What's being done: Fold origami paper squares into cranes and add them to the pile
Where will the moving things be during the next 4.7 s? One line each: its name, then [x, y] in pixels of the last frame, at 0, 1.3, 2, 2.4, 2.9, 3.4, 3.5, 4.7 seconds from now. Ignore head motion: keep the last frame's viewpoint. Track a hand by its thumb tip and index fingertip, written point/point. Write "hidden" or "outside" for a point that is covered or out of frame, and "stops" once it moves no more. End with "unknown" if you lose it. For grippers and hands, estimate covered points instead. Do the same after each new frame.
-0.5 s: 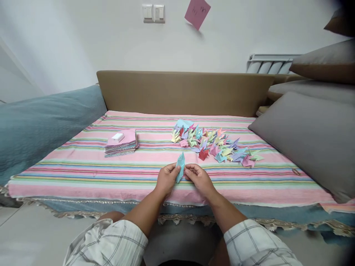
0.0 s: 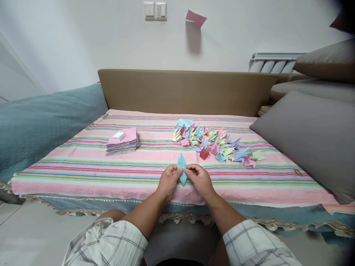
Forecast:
left hand: [185, 169]/[181, 170] [185, 172]/[183, 174] [186, 173]/[188, 173] [184, 173]/[187, 173] [184, 173]/[186, 173] [183, 174]/[183, 173] stops
right hand: [186, 170]/[186, 168] [185, 172]/[183, 172] [185, 171]/[184, 171] [185, 172]/[184, 170] [186, 172]/[185, 171] [184, 173]/[184, 171] [185, 173]/[184, 171] [185, 174]/[184, 175]

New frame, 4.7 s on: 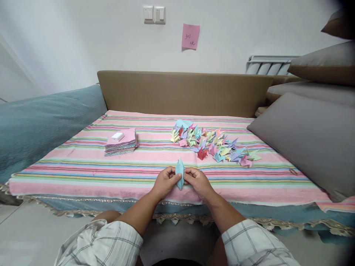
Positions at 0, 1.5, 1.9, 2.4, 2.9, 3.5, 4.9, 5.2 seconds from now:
light blue origami paper: [180, 174] [180, 176] stops
left hand: [183, 174]/[179, 175] [181, 173]/[178, 167] [177, 175]/[174, 172] [178, 177]/[180, 172] [178, 177]/[178, 168] [180, 177]/[180, 172] [177, 181]/[181, 176] [177, 178]/[179, 177]
right hand: [182, 174]/[182, 175] [182, 173]/[181, 173] [180, 174]/[184, 174] [182, 176]/[181, 175] [183, 176]/[179, 168] [182, 177]/[180, 171] [185, 184]/[181, 177] [184, 179]/[182, 178]

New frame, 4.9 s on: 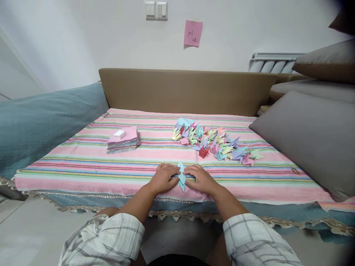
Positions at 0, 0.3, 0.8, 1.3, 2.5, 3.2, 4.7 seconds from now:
left hand: [178, 179]/[182, 174] [179, 175]/[181, 174] [179, 172]/[177, 176] [177, 171]/[178, 162] [178, 172]/[178, 161] [179, 172]/[182, 170] [181, 170]/[175, 165]
right hand: [186, 182]/[182, 175] [185, 177]/[183, 176] [184, 171]/[186, 176] [184, 170]/[184, 172] [184, 171]/[181, 169] [184, 171]/[182, 168] [188, 166]/[187, 161]

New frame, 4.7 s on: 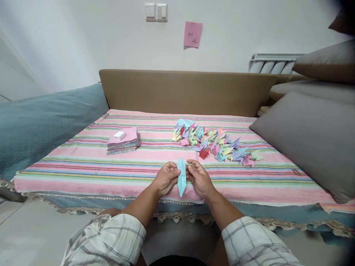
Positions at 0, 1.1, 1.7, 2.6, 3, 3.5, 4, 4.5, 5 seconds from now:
light blue origami paper: [181, 177] [182, 177] [181, 177] [182, 177] [180, 181] [179, 181] [179, 171] stops
left hand: [181, 171]/[175, 167] [182, 171]/[179, 168] [182, 171]/[177, 170] [182, 171]/[180, 172] [178, 176]/[177, 177] [178, 193]/[181, 179] [179, 179]/[178, 180] [177, 175]/[176, 179] [177, 176]/[175, 177]
right hand: [188, 167]/[187, 162] [185, 171]/[185, 168] [182, 173]/[184, 168] [182, 172]/[181, 169] [181, 177]/[178, 174] [188, 182]/[179, 178] [182, 179]/[180, 179] [181, 175]/[182, 178] [182, 175]/[183, 176]

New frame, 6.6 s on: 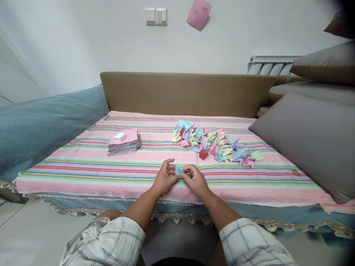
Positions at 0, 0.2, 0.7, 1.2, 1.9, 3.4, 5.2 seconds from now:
light blue origami paper: [179, 170] [179, 169] [177, 167] [178, 169] [183, 169] [183, 169] [183, 177]
left hand: [181, 176]/[175, 161] [182, 175]/[175, 162] [180, 173]/[176, 164] [181, 174]/[177, 168] [182, 175]/[180, 171] [182, 176]/[179, 166] [183, 179]/[182, 179]

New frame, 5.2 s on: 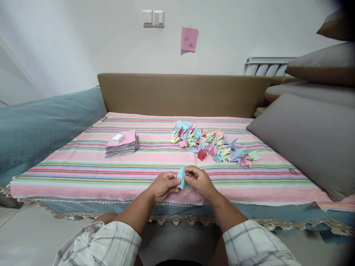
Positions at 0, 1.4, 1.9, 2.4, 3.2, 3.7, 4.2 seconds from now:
light blue origami paper: [181, 178] [181, 178] [179, 175] [178, 175] [176, 174] [175, 175] [179, 170]
left hand: [182, 180]/[180, 181] [182, 182]/[179, 181] [183, 179]/[177, 178] [182, 179]/[180, 176] [181, 178]/[179, 175] [180, 177]/[178, 175] [180, 175]/[177, 172]
right hand: [184, 177]/[183, 171] [184, 179]/[186, 178] [184, 177]/[182, 174] [184, 177]/[183, 176] [178, 180]/[178, 180] [178, 181]/[180, 182] [179, 177]/[182, 178]

